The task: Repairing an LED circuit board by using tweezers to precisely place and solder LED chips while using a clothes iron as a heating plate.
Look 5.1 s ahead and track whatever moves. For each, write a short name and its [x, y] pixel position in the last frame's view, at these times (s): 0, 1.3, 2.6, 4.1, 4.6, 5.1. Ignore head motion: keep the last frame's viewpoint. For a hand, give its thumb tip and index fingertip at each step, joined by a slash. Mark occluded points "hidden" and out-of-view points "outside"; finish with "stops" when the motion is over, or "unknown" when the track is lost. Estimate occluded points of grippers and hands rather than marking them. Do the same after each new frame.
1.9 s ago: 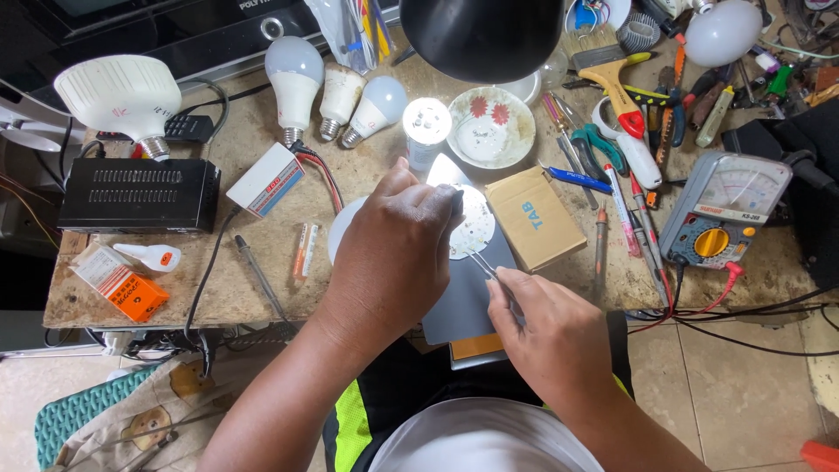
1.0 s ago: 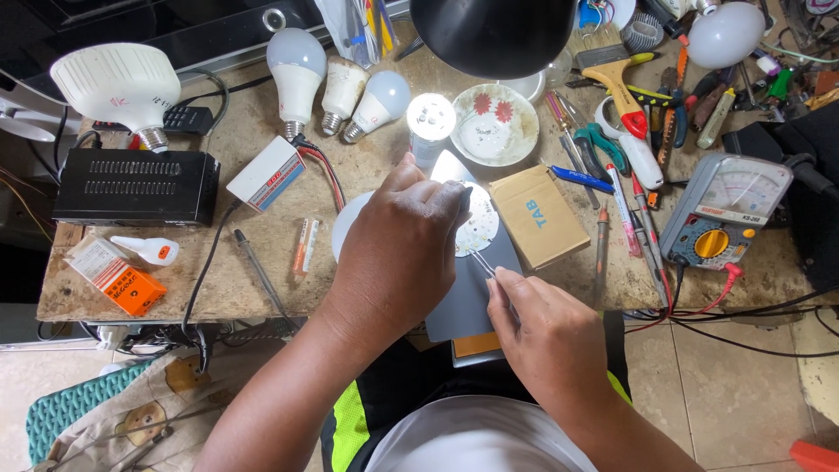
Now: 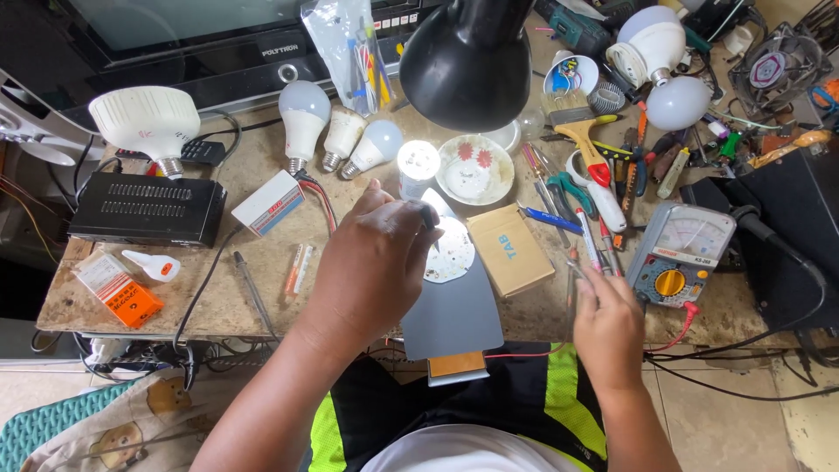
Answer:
round white LED circuit board: [446, 250] [446, 250] [505, 242] [511, 258] stops
grey and orange clothes iron: [450, 299] [450, 299] [450, 299] [448, 338] [445, 390] [485, 448]
silver curved tweezers: [578, 271] [498, 288] [565, 285] [546, 320] stops
black tweezers: [427, 216] [415, 211] [185, 244] [324, 298] stops
blue box with large white bulb: [342, 249] [342, 249] [342, 249] [342, 249] [366, 292] [366, 288]
left hand: [433, 232]/[424, 232] [421, 221]/[409, 218] [187, 243]/[164, 241] [395, 373]/[385, 366] [393, 330]/[332, 319] [461, 395]/[486, 402]
right hand: [583, 287]/[584, 271] [518, 302]/[502, 298] [589, 301]/[579, 298] [430, 362]/[469, 360] [446, 400]/[490, 378] [479, 447]/[518, 423]

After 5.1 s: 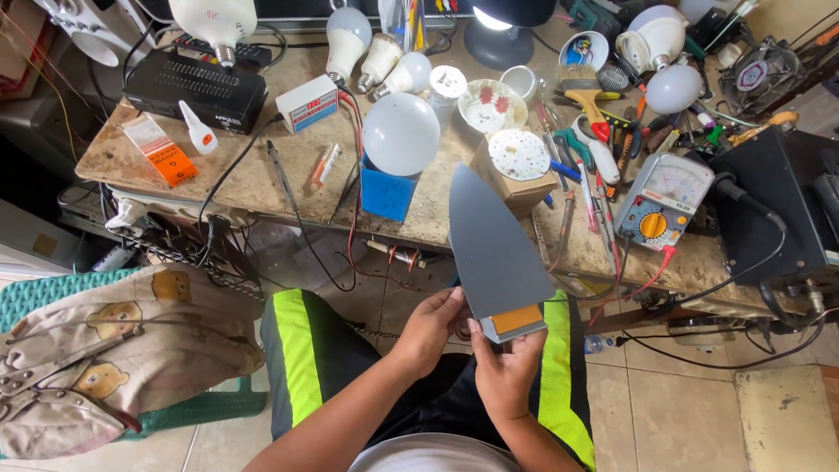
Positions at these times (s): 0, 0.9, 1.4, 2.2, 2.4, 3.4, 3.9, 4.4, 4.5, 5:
grey and orange clothes iron: [496, 252] [530, 270] [563, 287] [543, 321] [550, 315] [547, 303] [549, 304] [544, 288] [550, 289] [531, 277]
left hand: [460, 290]/[481, 301] [509, 289]/[487, 293] [571, 306]/[536, 275] [539, 279]/[539, 252] [540, 266]/[541, 242] [546, 249]/[554, 224] [539, 258]/[546, 231] [538, 239]/[540, 225] [542, 239]/[538, 231] [535, 226]/[535, 231]
right hand: [472, 329]/[510, 309] [526, 361]/[573, 351] [513, 335]/[548, 304] [526, 299]/[563, 285] [527, 276]/[569, 286] [529, 280]/[560, 272] [524, 300]/[552, 265] [524, 277]/[560, 260] [529, 278]/[555, 271] [523, 270]/[567, 268]

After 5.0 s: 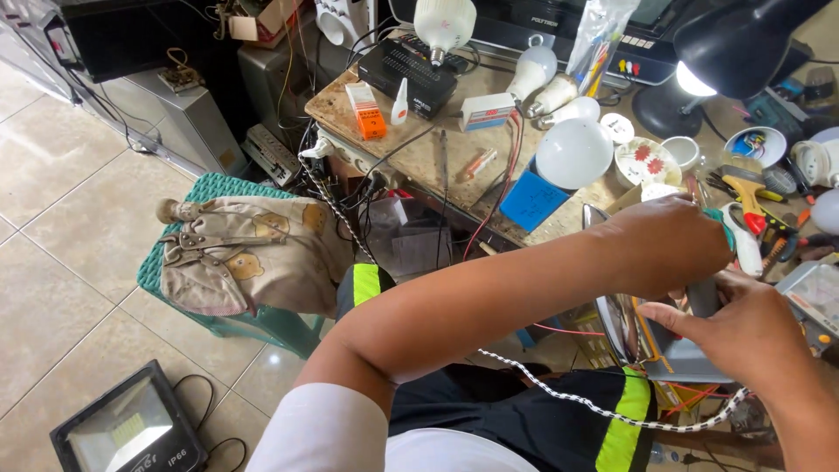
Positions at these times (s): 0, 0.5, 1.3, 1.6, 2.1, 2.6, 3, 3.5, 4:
left hand: [672, 273]/[672, 276] [653, 297]/[670, 267] [662, 285]/[694, 269] [658, 285]/[690, 272] [657, 277]/[694, 261] [662, 285]/[698, 268] [666, 284]/[710, 265] [667, 283]/[710, 269] [668, 281]/[700, 266]
right hand: [643, 310]/[691, 325] [631, 322]/[668, 312] [631, 311]/[674, 301] [629, 308]/[671, 310] [629, 308]/[668, 296] [638, 315]/[671, 306] [646, 305]/[681, 314] [650, 294]/[683, 320] [645, 300]/[680, 310]

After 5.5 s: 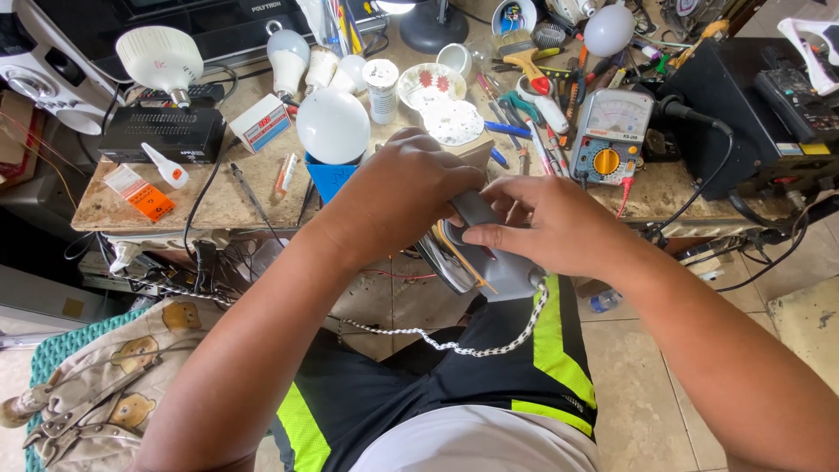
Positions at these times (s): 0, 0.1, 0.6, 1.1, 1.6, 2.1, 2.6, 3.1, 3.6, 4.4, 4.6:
grey and orange clothes iron: [480, 244] [481, 244] [475, 187] [479, 206] [423, 255] [448, 260] [449, 242] [437, 243] [426, 235] [411, 167] [407, 161]
left hand: [452, 205]/[482, 181] [454, 202]/[486, 182] [483, 224]/[429, 173] [430, 244]/[394, 229] [361, 282]/[373, 248] [387, 226]/[443, 240] [384, 215]/[434, 226] [398, 215]/[436, 235] [440, 240]/[447, 252] [359, 205]/[297, 180] [365, 200]/[309, 166]
right hand: [470, 235]/[481, 214] [474, 237]/[477, 219] [501, 228]/[493, 201] [497, 261]/[499, 233] [432, 392]/[431, 381] [451, 349]/[469, 303] [437, 328]/[448, 315] [416, 322]/[434, 307] [427, 306]/[444, 264] [395, 240]/[405, 220] [393, 233]/[414, 205]

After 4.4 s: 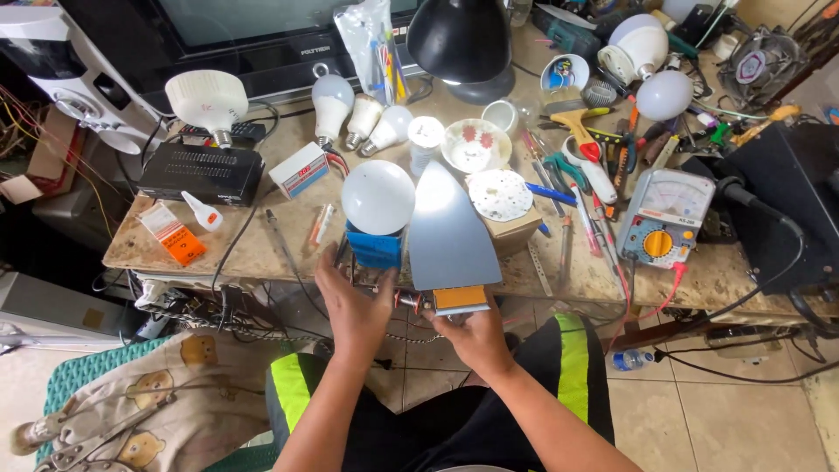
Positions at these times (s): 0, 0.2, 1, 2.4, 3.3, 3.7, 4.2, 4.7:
round white LED circuit board: [499, 194] [499, 194] [499, 194] [499, 194] [499, 194] [502, 194] [446, 193] [444, 203]
silver curved tweezers: [539, 267] [539, 267] [539, 267] [566, 215] [569, 213] [562, 205] [502, 193] [499, 182]
left hand: [392, 271]/[331, 245] [398, 265]/[344, 228] [406, 263]/[345, 233] [386, 298]/[361, 284] [376, 290]/[356, 277] [374, 287]/[354, 274] [338, 312]/[319, 303] [312, 337]/[300, 329]
right hand: [426, 314]/[439, 294] [425, 307]/[449, 280] [510, 305]/[518, 293] [583, 217]/[570, 222] [583, 212]/[575, 218] [582, 203]/[575, 206] [521, 190]/[515, 195] [517, 188]/[513, 177]

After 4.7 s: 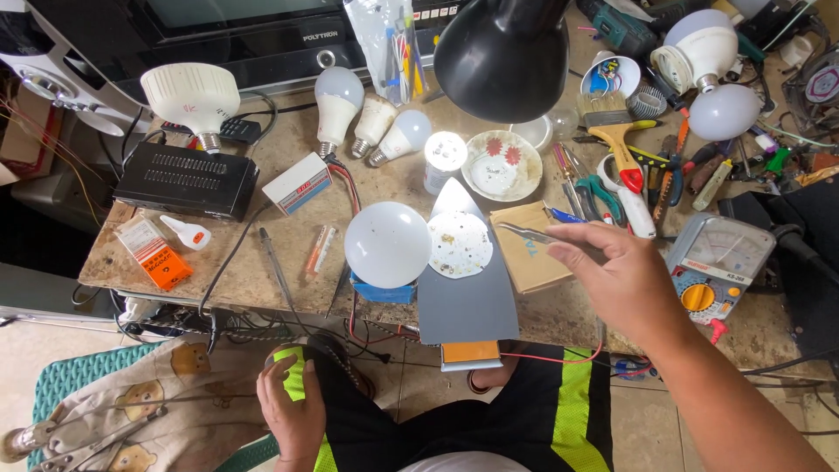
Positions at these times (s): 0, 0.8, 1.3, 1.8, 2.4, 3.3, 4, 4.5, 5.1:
silver curved tweezers: [530, 235] [498, 270] [485, 275] [485, 278] [604, 269] [646, 279] [635, 305] [680, 304] hidden
left hand: [307, 367]/[294, 358] [304, 368]/[294, 362] [305, 360]/[295, 356] [305, 358]/[294, 352] [182, 358]/[174, 356] [135, 321]/[134, 313] [134, 314]/[136, 309] [212, 367]/[206, 365] [309, 397]/[318, 388]
right hand: [552, 249]/[547, 229] [524, 280]/[517, 265] [508, 285]/[501, 272] [509, 288]/[501, 273] [627, 283]/[634, 269] [666, 294]/[675, 285] [663, 329]/[667, 314] [701, 332]/[705, 328] [684, 324]/[685, 309]

